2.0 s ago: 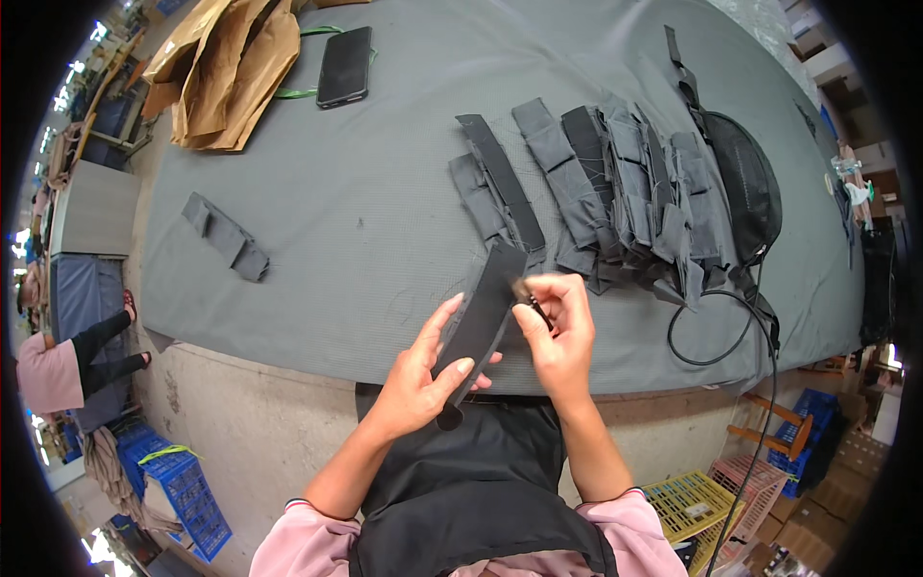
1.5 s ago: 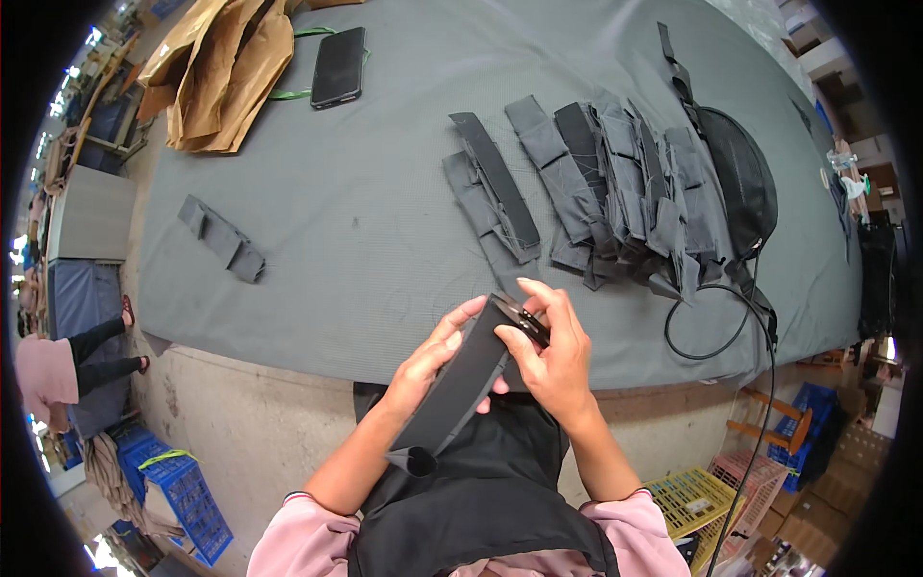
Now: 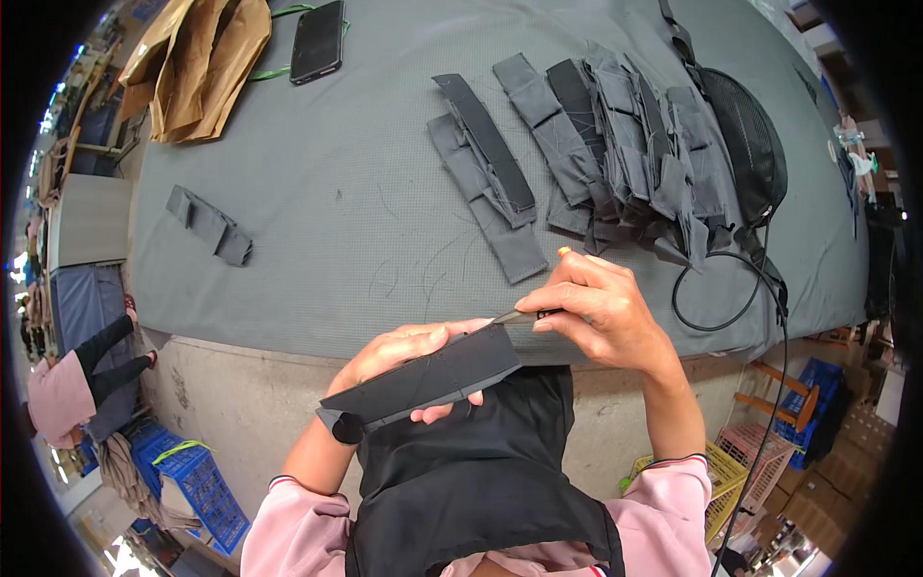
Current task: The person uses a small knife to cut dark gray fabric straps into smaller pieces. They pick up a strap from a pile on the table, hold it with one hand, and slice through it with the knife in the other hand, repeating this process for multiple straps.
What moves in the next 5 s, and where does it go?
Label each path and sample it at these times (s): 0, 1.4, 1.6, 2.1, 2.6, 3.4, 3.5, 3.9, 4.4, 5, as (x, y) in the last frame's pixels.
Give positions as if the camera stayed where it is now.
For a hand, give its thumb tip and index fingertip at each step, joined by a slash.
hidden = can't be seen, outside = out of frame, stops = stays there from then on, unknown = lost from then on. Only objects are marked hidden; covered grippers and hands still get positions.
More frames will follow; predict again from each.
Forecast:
dark gray fabric strap with loops: (425, 381) (466, 320) (454, 325) (449, 329) (447, 320) (448, 323) (454, 313) (454, 308) (457, 303) (452, 315)
small black thread snips: (528, 314) (516, 248) (509, 267) (493, 300) (479, 303) (487, 303) (497, 312) (495, 340) (485, 330) (494, 314)
left hand: (446, 323)/(491, 329) (460, 329)/(458, 268) (464, 313)/(475, 297) (465, 313)/(472, 295) (461, 316)/(439, 263) (466, 316)/(454, 276) (463, 317)/(454, 286) (457, 314)/(444, 295) (456, 303)/(453, 295) (460, 323)/(451, 329)
right hand: (543, 328)/(531, 303) (481, 263)/(492, 268) (497, 269)/(507, 254) (501, 309)/(501, 290) (479, 310)/(481, 287) (466, 311)/(472, 286) (472, 314)/(478, 299) (486, 338)/(469, 313) (472, 328)/(473, 313) (478, 324)/(480, 297)

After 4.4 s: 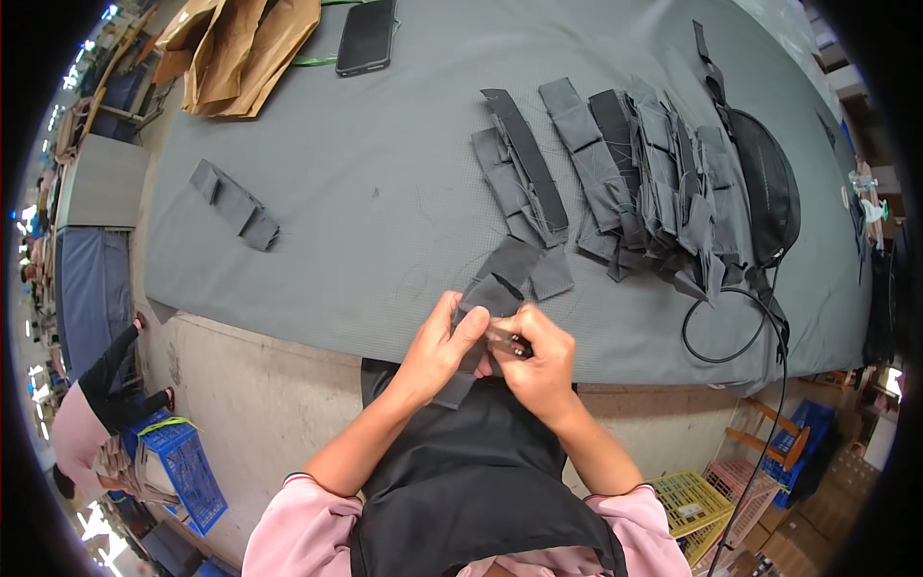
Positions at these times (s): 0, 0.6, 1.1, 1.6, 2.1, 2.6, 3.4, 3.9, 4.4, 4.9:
small black thread snips: (508, 342) (520, 328) (495, 339) (523, 344) (526, 344) (528, 342) (550, 322) (544, 315) (522, 307) (530, 308)
left hand: (482, 314)/(476, 305) (484, 333)/(472, 338) (479, 335)/(469, 324) (469, 307)/(477, 309) (469, 307)/(475, 309) (471, 306)/(475, 308) (470, 315)/(483, 308) (474, 322)/(492, 312) (490, 339)/(477, 292) (496, 340)/(480, 292)
right hand: (494, 339)/(499, 325) (503, 336)/(509, 310) (505, 347)/(507, 325) (519, 349)/(529, 331) (518, 348)/(526, 328) (519, 342)/(528, 325) (537, 325)/(548, 306) (534, 316)/(545, 297) (522, 315)/(527, 295) (529, 317)/(530, 297)

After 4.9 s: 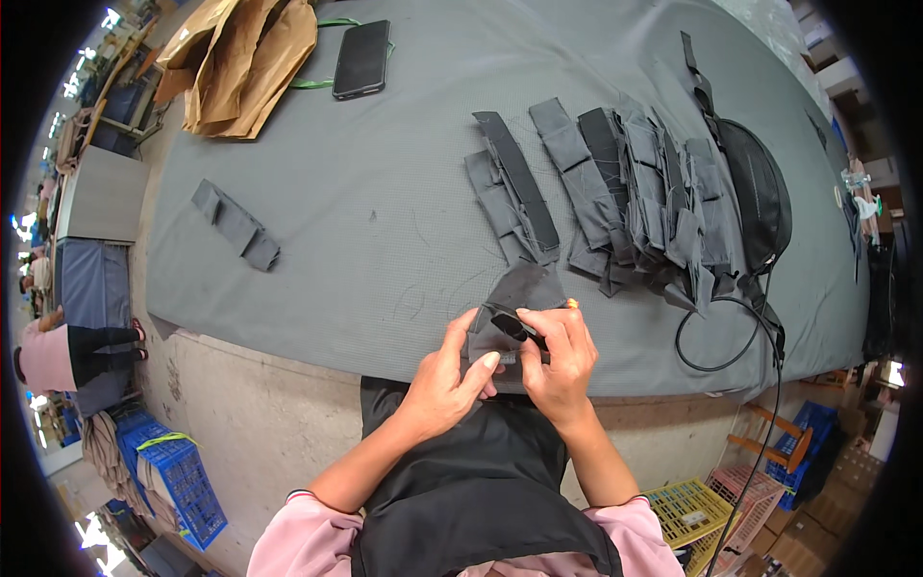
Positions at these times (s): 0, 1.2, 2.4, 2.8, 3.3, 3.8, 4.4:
dark gray fabric strap with loops: (493, 332) (468, 325) (432, 278) (437, 284) (430, 277) (430, 280) (435, 283)
small black thread snips: (525, 326) (530, 318) (473, 388) (481, 413) (510, 366) (490, 356) (483, 356)
left hand: (492, 357)/(476, 311) (467, 325)/(472, 311) (423, 264)/(433, 258) (429, 262)/(439, 251) (429, 263)/(435, 254) (428, 266)/(434, 254) (434, 270)/(441, 258)
right hand: (524, 335)/(524, 315) (523, 334)/(534, 320) (473, 392)/(475, 378) (474, 400)/(470, 388) (483, 380)/(497, 351) (492, 364)/(496, 340) (485, 363)/(488, 339)

